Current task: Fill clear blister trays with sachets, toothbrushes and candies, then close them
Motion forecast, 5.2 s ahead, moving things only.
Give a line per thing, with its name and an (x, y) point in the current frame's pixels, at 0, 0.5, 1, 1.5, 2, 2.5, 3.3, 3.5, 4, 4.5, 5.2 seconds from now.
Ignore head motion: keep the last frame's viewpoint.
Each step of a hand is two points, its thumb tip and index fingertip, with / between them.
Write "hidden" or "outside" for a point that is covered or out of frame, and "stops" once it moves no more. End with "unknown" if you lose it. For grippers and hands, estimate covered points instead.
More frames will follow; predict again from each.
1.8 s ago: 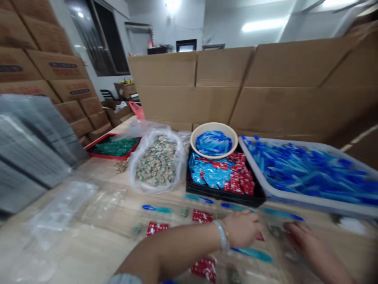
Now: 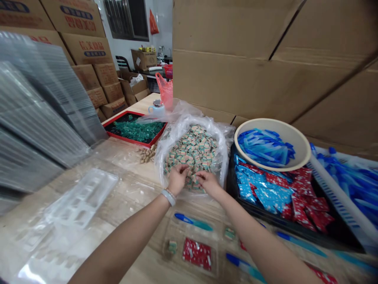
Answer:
stack of tan-and-green candies: hidden (193, 173) (192, 175) (190, 176) (191, 178) (192, 178) (194, 180) (190, 175) (189, 178) (193, 179) (187, 182)
stack of tan-and-green candies: hidden (199, 176) (199, 177) (195, 178) (195, 181) (197, 181) (198, 182) (197, 180) (197, 181) (199, 182) (201, 187)
left hand: (188, 169)/(189, 167) (195, 173)/(195, 170) (191, 178)/(194, 169) (189, 179)/(195, 169) (191, 177)/(195, 173) (191, 177)/(198, 173) (193, 183)/(201, 171) (187, 177)/(193, 169) (189, 178)/(188, 179) (193, 181)/(197, 183) (189, 186)/(187, 181)
right hand: (193, 177)/(194, 177) (196, 174)/(198, 174) (201, 180)/(198, 176) (198, 180)/(191, 176) (198, 182)/(194, 181) (198, 183)/(194, 179) (199, 184)/(195, 181) (200, 183)/(195, 182) (199, 184)/(194, 184) (201, 185)/(198, 184) (203, 191)/(198, 190)

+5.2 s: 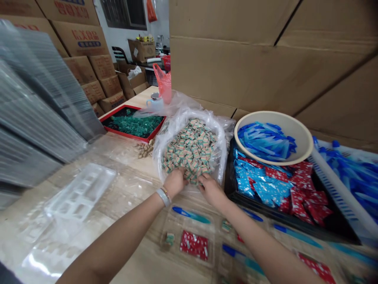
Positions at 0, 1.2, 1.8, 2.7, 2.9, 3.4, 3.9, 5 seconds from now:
right hand: (201, 185)/(196, 184) (196, 180)/(193, 178) (194, 179)/(193, 176) (197, 183)/(193, 181) (199, 180)/(196, 178) (202, 182)/(198, 179) (201, 183)/(197, 180) (194, 179)/(191, 177)

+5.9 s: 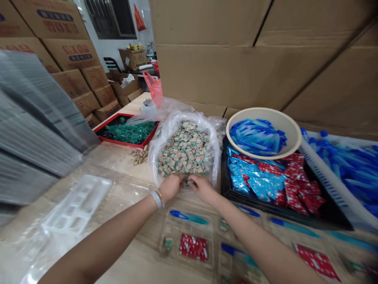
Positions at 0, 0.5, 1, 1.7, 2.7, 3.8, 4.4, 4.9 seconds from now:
stack of tan-and-green candies: (184, 181) (181, 176) (284, 228) outside outside outside hidden hidden
stack of tan-and-green candies: (190, 182) (192, 178) outside hidden hidden hidden hidden hidden
left hand: (182, 185)/(185, 183) (186, 180)/(188, 180) (309, 246)/(293, 233) outside outside outside (181, 158)/(183, 157) (181, 165)/(182, 167)
right hand: (192, 184)/(187, 183) (194, 183)/(191, 181) outside unknown

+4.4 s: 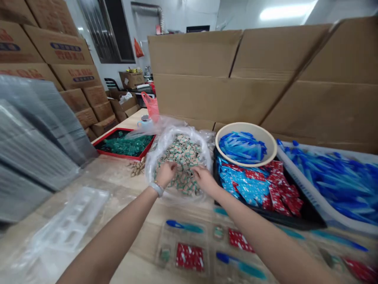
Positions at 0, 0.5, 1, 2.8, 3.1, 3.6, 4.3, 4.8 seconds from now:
stack of tan-and-green candies: hidden hidden (176, 179) (181, 178) (183, 181) (184, 183) (180, 184) (181, 182)
left hand: (176, 167)/(179, 167) (176, 175)/(178, 176) (175, 184)/(179, 180) (181, 182)/(186, 182) (183, 183)/(187, 182) (183, 185)/(189, 178) (180, 188)/(182, 186) (185, 184)/(183, 180)
right hand: (197, 172)/(191, 170) (192, 155)/(191, 156) (189, 183)/(184, 182) (188, 180)/(184, 182) (188, 183)/(185, 182) (189, 186)/(185, 183) (187, 181)/(187, 179) (184, 181)/(186, 180)

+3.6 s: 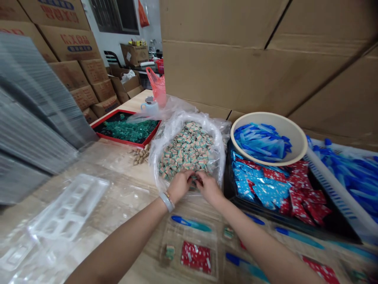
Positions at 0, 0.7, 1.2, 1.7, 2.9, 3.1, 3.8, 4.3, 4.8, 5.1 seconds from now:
stack of tan-and-green candies: (192, 177) (188, 178) (189, 177) (184, 176) (191, 180) (183, 172) (190, 178) (192, 185) (187, 176) (191, 178)
stack of tan-and-green candies: (196, 179) (199, 177) (196, 176) (193, 176) (195, 183) (201, 181) (199, 183) (200, 187) (203, 183) (199, 182)
left hand: (191, 180)/(198, 173) (188, 182)/(190, 180) (194, 179)/(191, 175) (186, 176)/(186, 175) (187, 182)/(192, 173) (183, 174)/(186, 175) (189, 184)/(192, 184) (191, 186)/(195, 185) (190, 177)/(189, 177) (192, 178)/(193, 177)
right hand: (198, 181)/(193, 178) (197, 177)/(197, 174) (194, 177)/(195, 174) (192, 179)/(190, 176) (199, 188)/(193, 183) (202, 184)/(197, 181) (200, 185)/(195, 183) (203, 190)/(197, 187) (201, 186)/(200, 182) (198, 185)/(197, 181)

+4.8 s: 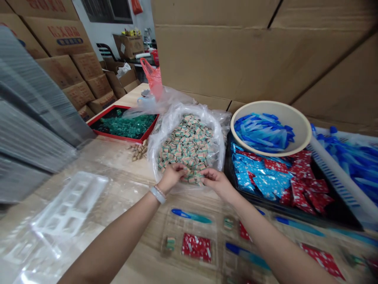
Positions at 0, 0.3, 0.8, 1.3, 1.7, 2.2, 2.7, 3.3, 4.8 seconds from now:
stack of tan-and-green candies: (186, 170) (189, 171) (190, 172) (190, 168) (194, 172) (192, 175) (197, 181) (185, 175) (189, 183)
stack of tan-and-green candies: (202, 176) (198, 175) (197, 174) (201, 174) (200, 174) (203, 173) (209, 174) (207, 181) (196, 187)
left hand: (189, 171)/(188, 171) (191, 171)/(192, 171) (193, 170)/(192, 170) (190, 166)/(191, 166) (195, 172)/(196, 167) (192, 177)/(197, 174) (196, 184)/(204, 184) (187, 178)/(191, 178) (187, 184)/(191, 183)
right hand: (200, 179)/(199, 176) (196, 179)/(196, 175) (196, 177)/(198, 173) (198, 177)/(199, 173) (198, 175)/(199, 173) (199, 175)/(202, 172) (210, 177)/(209, 175) (207, 186)/(202, 183) (203, 192)/(195, 191)

